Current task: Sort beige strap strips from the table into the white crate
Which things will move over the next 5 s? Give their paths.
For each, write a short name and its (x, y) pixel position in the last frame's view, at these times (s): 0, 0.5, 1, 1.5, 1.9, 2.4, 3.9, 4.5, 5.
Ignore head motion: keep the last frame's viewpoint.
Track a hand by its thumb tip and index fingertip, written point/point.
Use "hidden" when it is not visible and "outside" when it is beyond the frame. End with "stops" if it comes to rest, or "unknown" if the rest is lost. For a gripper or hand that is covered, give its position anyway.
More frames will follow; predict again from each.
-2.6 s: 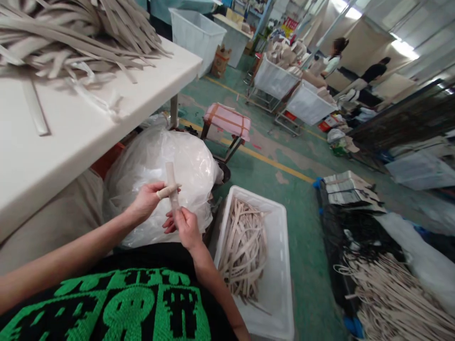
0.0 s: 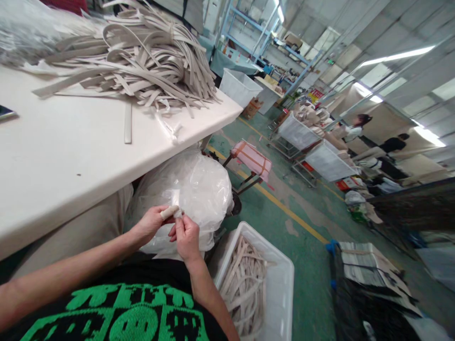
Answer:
beige strap with clear plastic sleeve: (177, 213) (173, 221) (173, 225) (176, 234) (179, 232) (175, 230) (174, 226) (174, 223) (177, 237)
left hand: (180, 206)/(178, 216) (176, 216)/(174, 222) (171, 205)/(169, 206) (182, 234)/(177, 239) (184, 237)/(183, 240) (181, 224)/(179, 234) (174, 215)/(176, 218) (177, 225)/(174, 235) (182, 243)/(176, 253)
right hand: (175, 218)/(171, 228) (172, 230)/(169, 234) (177, 242)/(171, 250) (177, 237)/(172, 250) (181, 237)/(174, 247) (178, 234)/(172, 242) (173, 234)/(169, 242) (182, 197)/(167, 213) (178, 184)/(174, 192)

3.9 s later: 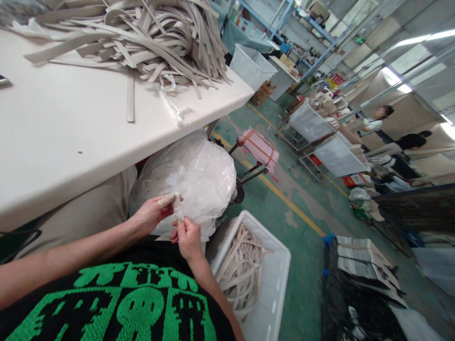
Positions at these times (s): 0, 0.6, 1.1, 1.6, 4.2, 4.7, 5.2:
beige strap with clear plastic sleeve: (178, 210) (178, 207) (181, 221) (177, 189) (153, 215) (234, 234) (270, 265)
left hand: (179, 199)/(180, 202) (181, 209)/(178, 219) (186, 227)/(180, 236) (179, 182)/(177, 187) unknown
right hand: (177, 218)/(173, 225) (187, 182)/(172, 197) (183, 169)/(178, 176) (172, 198)/(169, 208) (145, 229)/(150, 231) (233, 255)/(230, 240) (265, 272)/(271, 263)

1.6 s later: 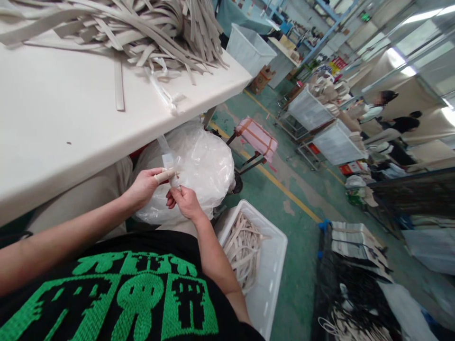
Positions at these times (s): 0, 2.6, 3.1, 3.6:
beige strap with clear plastic sleeve: (173, 180) (152, 206) (232, 222) (268, 250)
right hand: (169, 189)/(167, 198) (144, 219)/(149, 221) (231, 241)/(228, 228) (263, 257)/(268, 248)

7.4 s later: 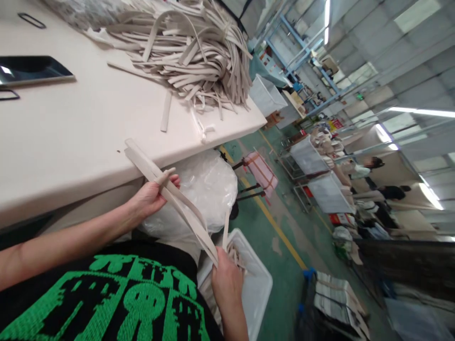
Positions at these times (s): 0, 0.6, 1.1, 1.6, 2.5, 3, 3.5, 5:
bunch of beige straps: (185, 208) (180, 233) (180, 236) (180, 232) (179, 219) (195, 214) (191, 219) (187, 226)
left hand: (172, 174)/(175, 173) (167, 164)/(170, 182) (187, 180)/(186, 190) (189, 181)/(186, 197) (199, 211)/(176, 230) (213, 227)/(195, 234) (214, 203)/(198, 212) (191, 161)/(190, 166)
right hand: (220, 261)/(213, 257) (204, 251)/(182, 261) (196, 260)/(178, 267) (193, 236)/(180, 229) (202, 223)/(193, 225) (208, 210)/(204, 197) (189, 229)/(174, 218) (171, 232)/(172, 217)

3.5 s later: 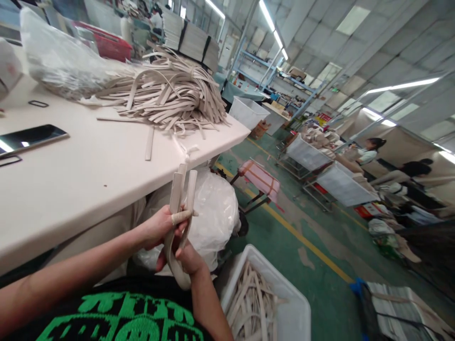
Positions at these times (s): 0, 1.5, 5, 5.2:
bunch of beige straps: (176, 237) (175, 246) (210, 286) (191, 269)
left hand: (195, 214)/(182, 228) (168, 179)/(170, 185) (188, 248)/(195, 258) unknown
right hand: (174, 247)/(162, 241) (157, 255)/(161, 241) (199, 283)/(189, 281) (180, 273)/(170, 286)

